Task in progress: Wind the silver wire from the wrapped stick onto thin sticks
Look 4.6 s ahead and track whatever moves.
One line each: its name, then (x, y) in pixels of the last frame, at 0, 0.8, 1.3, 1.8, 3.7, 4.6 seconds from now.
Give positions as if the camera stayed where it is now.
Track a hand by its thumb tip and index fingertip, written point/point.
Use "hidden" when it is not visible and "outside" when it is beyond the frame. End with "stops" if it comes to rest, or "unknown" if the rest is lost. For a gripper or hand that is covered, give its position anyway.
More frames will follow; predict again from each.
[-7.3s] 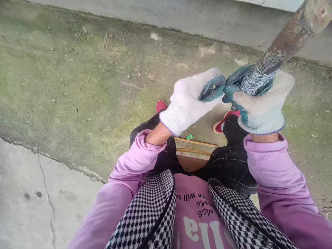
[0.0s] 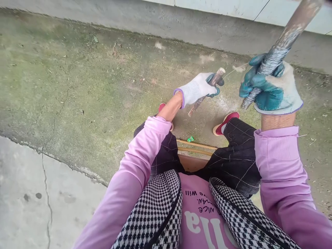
stick thickly wrapped in silver wire: (273, 61) (305, 52) (307, 55) (309, 62) (228, 105) (215, 107)
thin stick with a small wire coil: (206, 92) (204, 66) (194, 63) (185, 59) (118, 154) (113, 173)
left hand: (223, 88)/(224, 86) (207, 42)/(213, 60) (201, 32)/(203, 53) (199, 33)/(190, 52) (134, 192)/(131, 177) (135, 219)/(128, 199)
right hand: (242, 79)/(245, 67) (280, 56)/(292, 45) (287, 54)/(298, 47) (294, 54)/(305, 47) (215, 110)/(224, 107) (206, 105)/(214, 106)

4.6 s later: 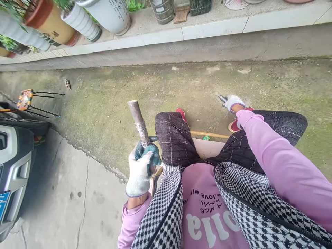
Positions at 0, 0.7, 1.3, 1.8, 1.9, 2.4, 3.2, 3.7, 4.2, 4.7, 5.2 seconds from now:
stick thickly wrapped in silver wire: (223, 98) (202, 107) stops
thin stick with a small wire coil: (144, 136) (187, 129) (181, 142) (185, 138) (189, 139) (206, 159) (207, 115) (213, 114) (211, 112) (207, 115) (210, 112)
left hand: (159, 144)/(155, 139) (198, 141)/(190, 137) (190, 150)/(188, 146) (191, 147)/(191, 144) (195, 150)/(192, 144) (195, 167)/(192, 159) (197, 128)/(200, 116) (207, 118)/(211, 106) (206, 124)/(210, 112) (212, 116)/(206, 120) (206, 117)/(206, 119)
right hand: (214, 96)/(221, 95) (193, 120)/(191, 119) (197, 147)/(191, 147) (207, 151)/(205, 150) (204, 151)/(203, 151) (210, 135)/(210, 136) (219, 119)/(212, 113) (217, 120)/(214, 112) (209, 119)/(213, 116) (207, 121)/(210, 119) (207, 120)/(212, 119)

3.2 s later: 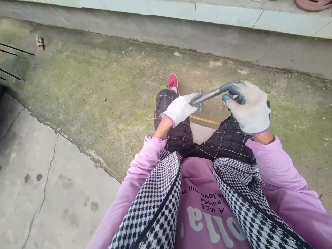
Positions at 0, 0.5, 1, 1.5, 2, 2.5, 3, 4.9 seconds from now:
thin stick with a small wire coil: (210, 95) (213, 98) (213, 95) (206, 99) (210, 96) (212, 93) hidden (228, 82)
left hand: (197, 109)/(201, 97) (208, 100)/(213, 88) (204, 109)/(210, 98) (212, 101)/(205, 105) (205, 102)/(205, 104) (202, 100)/(202, 100) (204, 102)/(203, 101) (212, 71)/(214, 70)
right hand: (223, 99)/(216, 93) (216, 106)/(214, 99) (211, 100)/(213, 101) (206, 106)/(208, 105) (206, 105)/(210, 105) (212, 102)/(212, 104) unknown

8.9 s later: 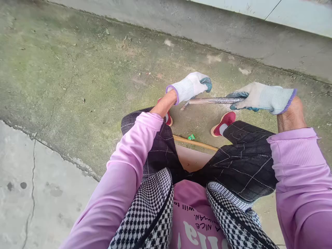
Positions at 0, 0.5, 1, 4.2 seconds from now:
thin stick with a small wire coil: hidden (225, 72) (221, 96) (221, 85)
left hand: (204, 89)/(205, 93) (214, 91)/(217, 96) (202, 89)/(201, 92) (209, 91)/(209, 94)

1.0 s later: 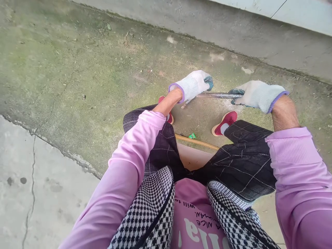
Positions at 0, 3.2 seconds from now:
thin stick with a small wire coil: (224, 95) (224, 84)
left hand: (205, 88)/(204, 90) (212, 90)/(212, 93)
right hand: (234, 102)/(231, 103) (230, 92)/(230, 91)

